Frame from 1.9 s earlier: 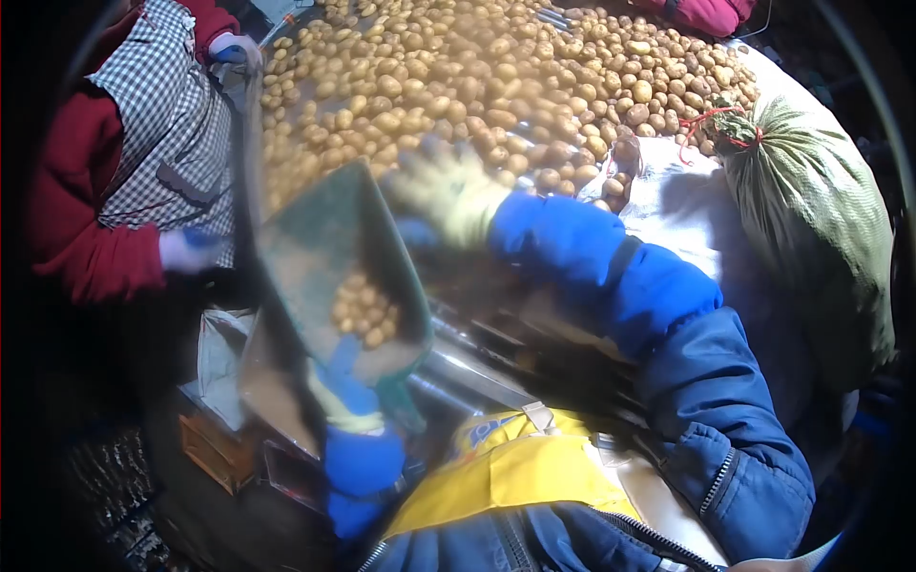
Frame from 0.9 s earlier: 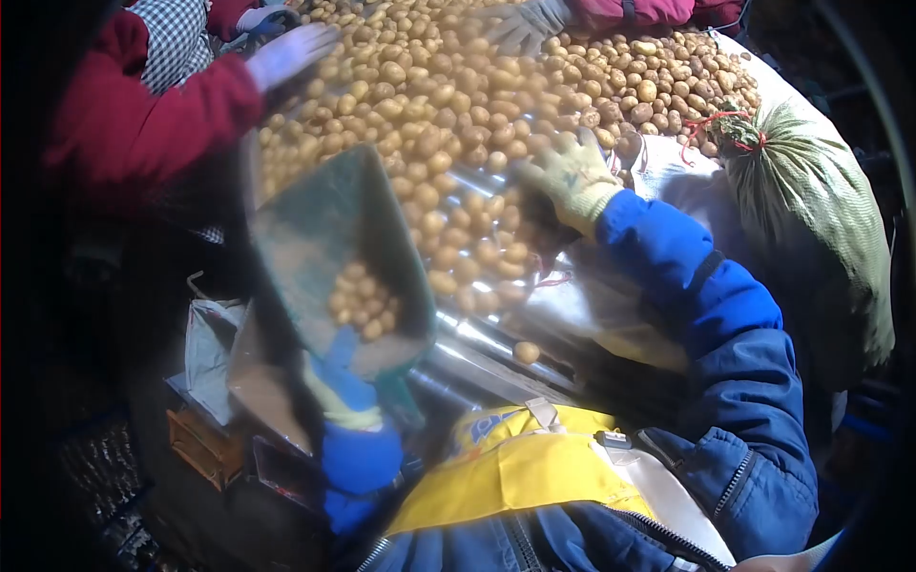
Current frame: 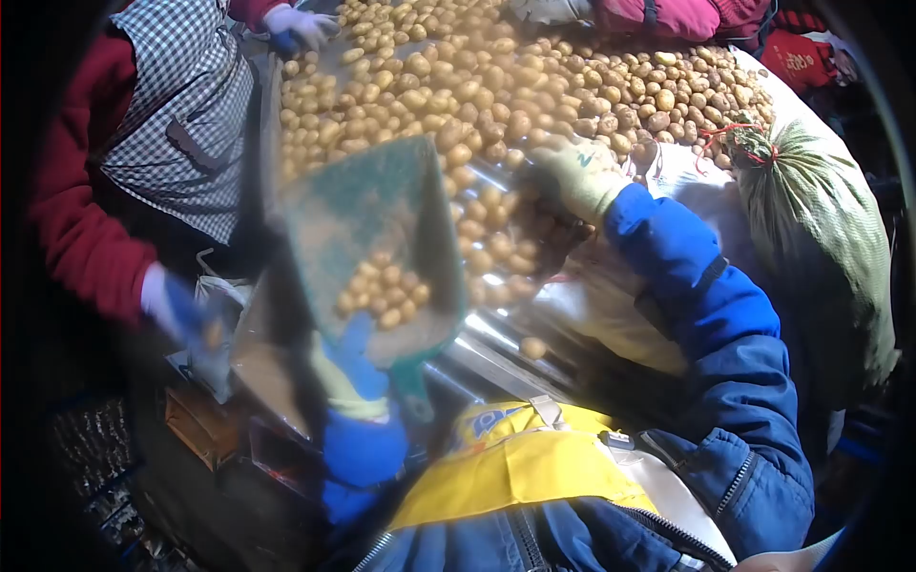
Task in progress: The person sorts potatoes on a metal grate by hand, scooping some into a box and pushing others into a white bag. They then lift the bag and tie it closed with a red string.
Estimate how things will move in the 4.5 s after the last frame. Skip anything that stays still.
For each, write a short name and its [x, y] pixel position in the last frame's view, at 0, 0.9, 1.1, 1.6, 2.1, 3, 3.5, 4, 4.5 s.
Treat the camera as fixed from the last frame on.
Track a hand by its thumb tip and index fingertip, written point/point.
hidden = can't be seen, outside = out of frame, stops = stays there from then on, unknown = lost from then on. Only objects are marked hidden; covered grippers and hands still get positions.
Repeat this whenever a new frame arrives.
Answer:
green plastic scoop: [375, 255] [371, 242] [370, 242] [374, 242] [372, 242] [368, 242] [337, 260] stops
bunch of small potatoes: [382, 290] [384, 279] [384, 281] [384, 280] [379, 280] [377, 278] [349, 298] stops
left hand: [358, 319]/[342, 298] [363, 306]/[347, 288] [364, 309]/[346, 288] [364, 309]/[345, 288] [364, 312]/[340, 287] [363, 311]/[343, 288] [332, 333]/[312, 308] [293, 333]/[311, 306] [328, 328]/[314, 312]
right hand: [538, 191]/[542, 168] [542, 166]/[542, 158] [522, 178]/[527, 169] [506, 152]/[510, 139] [519, 287]/[484, 274] [489, 194]/[468, 179] [490, 150]/[502, 104] [488, 317]/[444, 295] [568, 117]/[589, 93]

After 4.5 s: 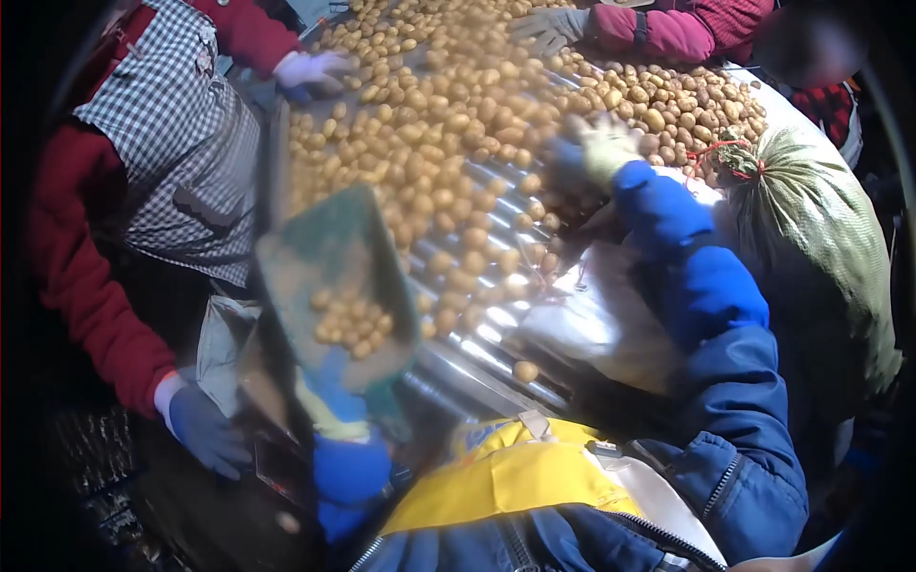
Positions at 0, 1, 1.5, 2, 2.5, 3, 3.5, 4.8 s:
green plastic scoop: [341, 290] [375, 289] [376, 291] [376, 287] [376, 287] [379, 288] [378, 287] [370, 272]
bunch of small potatoes: [351, 322] [388, 319] [387, 322] [387, 320] [386, 320] [387, 320] [388, 315] hidden
left hand: [331, 350]/[319, 335] [368, 345]/[352, 324] [367, 347]/[352, 326] [370, 345]/[352, 323] [365, 345]/[351, 325] [357, 343]/[352, 324] [342, 340]/[352, 320] [327, 341]/[357, 314]
right hand: [558, 147]/[579, 122] [462, 129]/[459, 116] [540, 127]/[562, 98] [477, 213]/[475, 179] [493, 214]/[507, 168] [520, 163]/[529, 155] [538, 144]/[546, 132] [392, 324]/[378, 311]

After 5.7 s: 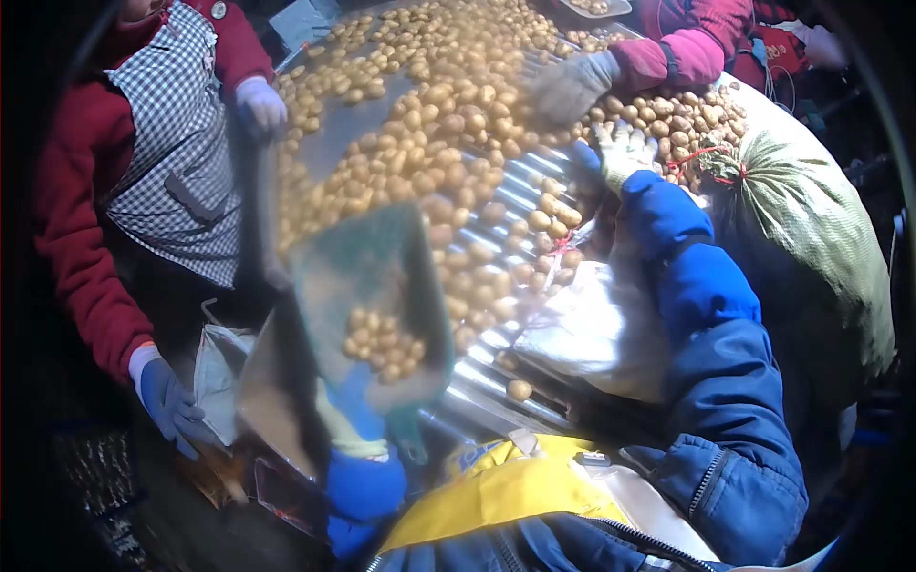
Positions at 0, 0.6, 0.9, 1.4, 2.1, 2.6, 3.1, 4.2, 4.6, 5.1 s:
left hand: [319, 369]/[338, 345] [365, 369]/[348, 350] [360, 360]/[346, 339] [360, 363]/[345, 346] [363, 361]/[349, 344] [322, 361]/[343, 344] [337, 359]/[344, 340] [324, 360]/[343, 339] [319, 360]/[342, 343] [334, 363]/[341, 346]
right hand: [588, 143]/[605, 120] [444, 291]/[437, 235] [545, 163]/[563, 146] [484, 155]/[498, 136] [464, 199]/[460, 172] [531, 192]/[537, 193] [570, 151]/[576, 145] [454, 206]/[443, 185] [555, 146]/[560, 134] [565, 124]/[548, 116]

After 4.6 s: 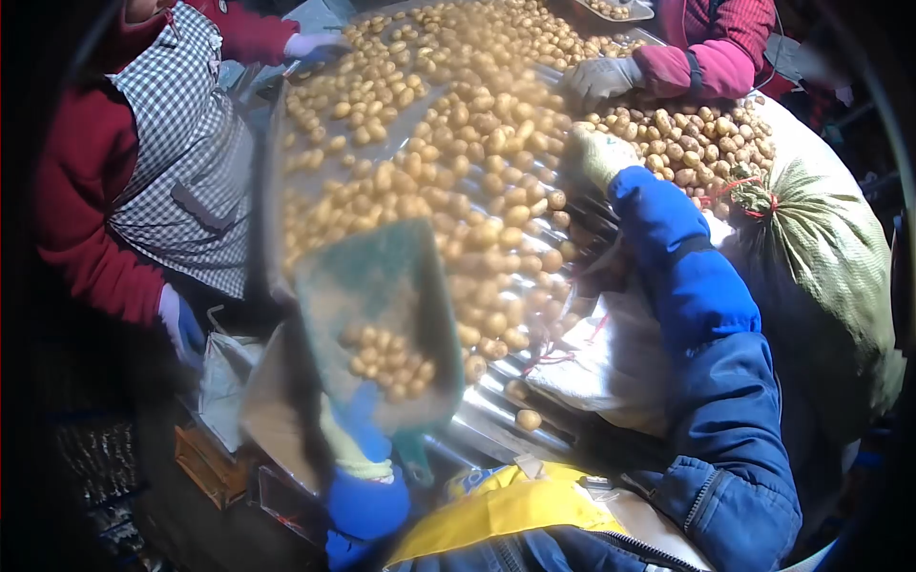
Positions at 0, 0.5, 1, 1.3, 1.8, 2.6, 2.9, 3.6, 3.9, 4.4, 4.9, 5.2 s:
green plastic scoop: [379, 329] [377, 330] [379, 331] [388, 332] [386, 259] [293, 414] [232, 471] [234, 456] [224, 480] [293, 493] [300, 509] [314, 531]
bunch of small potatoes: [389, 362] [388, 363] [392, 363] [391, 359] [358, 389] [307, 435] [244, 485] hidden hidden hidden hidden hidden
left hand: [323, 383]/[348, 363] [339, 385]/[347, 366] [362, 386]/[352, 366] [338, 387]/[350, 365] [333, 381]/[349, 362] [281, 464]/[280, 446] [241, 507]/[236, 498] [211, 473]/[213, 477] [236, 513]/[239, 513] [335, 525]/[331, 512] [339, 530]/[339, 514] [351, 554]/[346, 538]
right hand: [577, 163]/[583, 150] [588, 139]/[571, 129] [587, 143]/[588, 143] [510, 176]/[506, 169] [364, 354]/[346, 341] [418, 319]/[398, 301] [440, 342]/[422, 328] [413, 356]/[402, 344] [406, 374]/[384, 358] [344, 466]/[330, 447] [357, 466]/[352, 434] [378, 439]/[373, 395]

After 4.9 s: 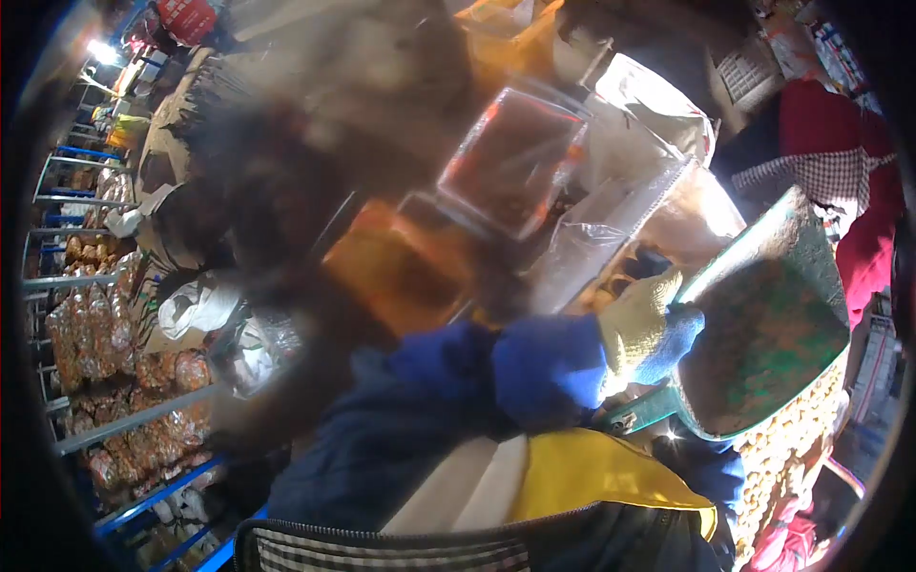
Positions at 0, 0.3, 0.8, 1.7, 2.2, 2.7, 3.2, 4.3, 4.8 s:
green plastic scoop: [754, 322] [778, 371] [750, 340] [747, 358] [750, 356] [750, 364] [757, 362] [740, 371] [738, 371]
left hand: [686, 322]/[683, 315] [712, 367]/[711, 353] [732, 322]/[738, 304] [740, 337]/[741, 325] [738, 347]/[742, 329] [737, 357]/[741, 336] [746, 355]/[749, 337] [733, 351]/[738, 337] [733, 352]/[739, 336]
right hand: [729, 355]/[722, 334] [748, 383]/[745, 363] [773, 491]/[770, 505] [759, 454]/[769, 467] [769, 396]/[790, 397] [781, 436]/[783, 429] [757, 416]/[768, 411] [751, 467]/[751, 469] [726, 475]/[726, 477]

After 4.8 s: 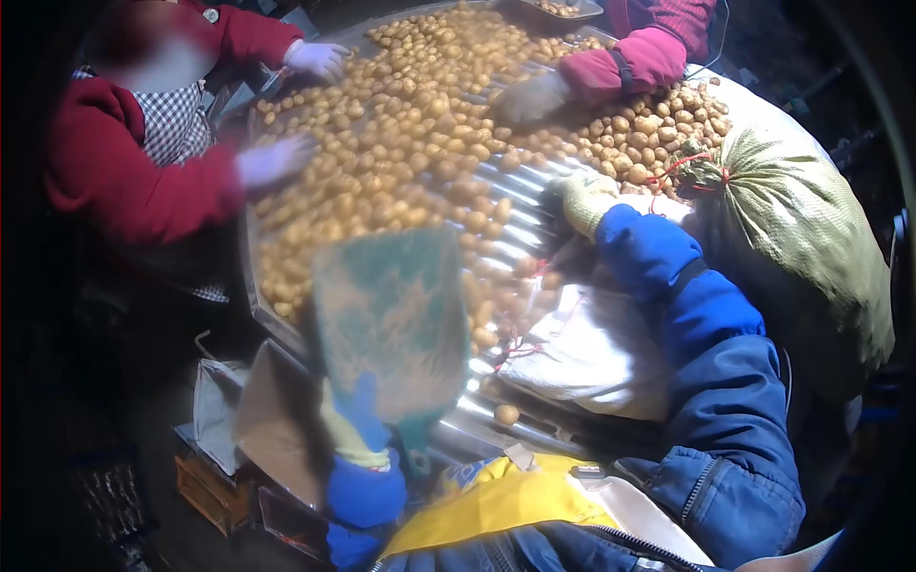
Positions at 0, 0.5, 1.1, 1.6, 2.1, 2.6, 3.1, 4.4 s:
single small potato: hidden hidden [419, 353] [373, 359] [410, 362] [414, 364] [412, 362] [401, 355]
left hand: [360, 376]/[345, 358] [359, 369]/[347, 349] [360, 361]/[348, 340] [364, 369]/[349, 344] [375, 378]/[357, 355] [380, 383]/[363, 359] [377, 378]/[361, 352] [366, 370]/[353, 345]
right hand: [562, 206]/[568, 199] [558, 202]/[562, 194] [524, 156]/[530, 138] [498, 244]/[501, 207] [555, 154]/[570, 136] [524, 198]/[529, 185] [520, 201]/[536, 165] [529, 166]/[540, 162]

